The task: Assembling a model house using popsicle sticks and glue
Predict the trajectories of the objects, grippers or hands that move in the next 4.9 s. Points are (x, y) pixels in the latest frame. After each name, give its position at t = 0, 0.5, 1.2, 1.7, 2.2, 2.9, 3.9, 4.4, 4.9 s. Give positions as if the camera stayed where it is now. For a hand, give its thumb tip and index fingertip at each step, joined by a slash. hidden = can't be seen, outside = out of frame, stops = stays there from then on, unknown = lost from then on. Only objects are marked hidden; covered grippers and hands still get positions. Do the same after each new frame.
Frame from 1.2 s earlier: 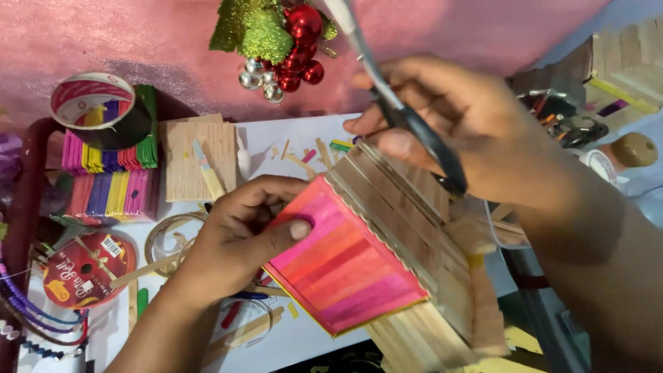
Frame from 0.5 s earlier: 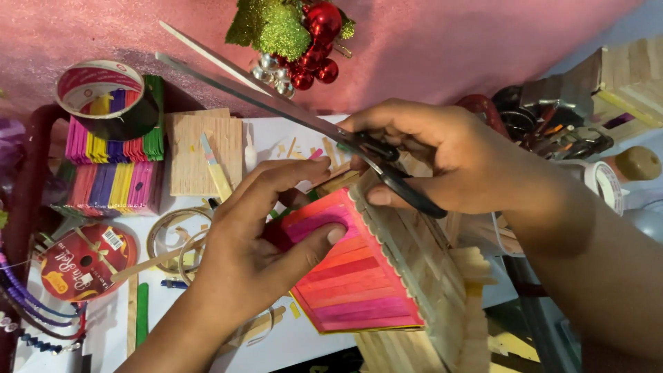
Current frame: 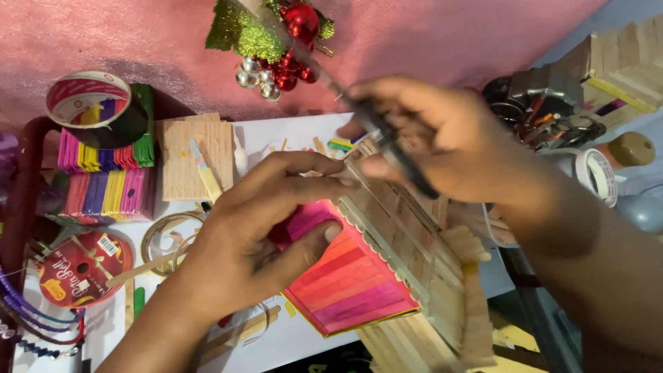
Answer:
popsicle stick model house: (381, 254) (395, 223) (367, 218) (356, 230) (360, 229) (362, 228) (365, 224) (371, 223) (371, 223)
black-handled scissors: (352, 107) (544, 209) (507, 264) (505, 262) (502, 260) (501, 258) (498, 250) (496, 244) (492, 246)
left hand: (334, 225)/(350, 189) (327, 216)/(337, 171) (273, 241)/(284, 208) (242, 230)/(262, 226) (249, 229)/(267, 226) (252, 222)/(269, 224) (259, 218)/(274, 226) (268, 220)/(284, 224) (269, 225)/(284, 227)
right hand: (367, 175)/(348, 97) (555, 288)/(556, 214) (517, 313)/(505, 265) (520, 311)/(502, 262) (517, 309)/(503, 263) (517, 299)/(502, 260) (511, 295)/(500, 258) (504, 288)/(494, 253) (506, 293)/(493, 256)

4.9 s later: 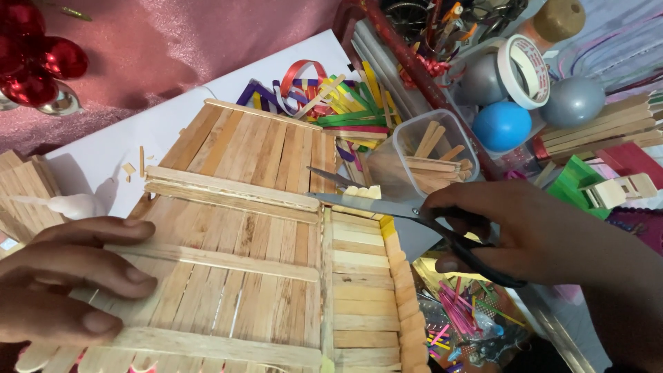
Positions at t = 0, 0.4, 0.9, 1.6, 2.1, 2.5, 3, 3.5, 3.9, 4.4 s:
popsicle stick model house: (254, 251) (255, 251) (253, 251) (253, 252) (255, 252) (253, 252) (250, 248) (253, 252) (243, 268) (175, 317)
black-handled scissors: (417, 212) (415, 208) (415, 210) (413, 212) (408, 210) (404, 207) (447, 147) (459, 153) (451, 160) (497, 137)
left hand: (63, 354)/(104, 332) (75, 343)/(108, 328) (75, 347)/(104, 327) (87, 346)/(107, 327) (86, 351)/(112, 327) outside/(108, 327) (106, 364)/(103, 316) (112, 360)/(97, 313) (93, 367)/(67, 325) outside
right hand: (441, 268)/(422, 221) (437, 266)/(424, 218) (437, 266)/(425, 224) (434, 261)/(423, 222) (429, 256)/(420, 221) (430, 252)/(421, 215) (423, 226)/(422, 168) (430, 222)/(425, 167) (426, 220)/(415, 166) (457, 206)/(439, 123)

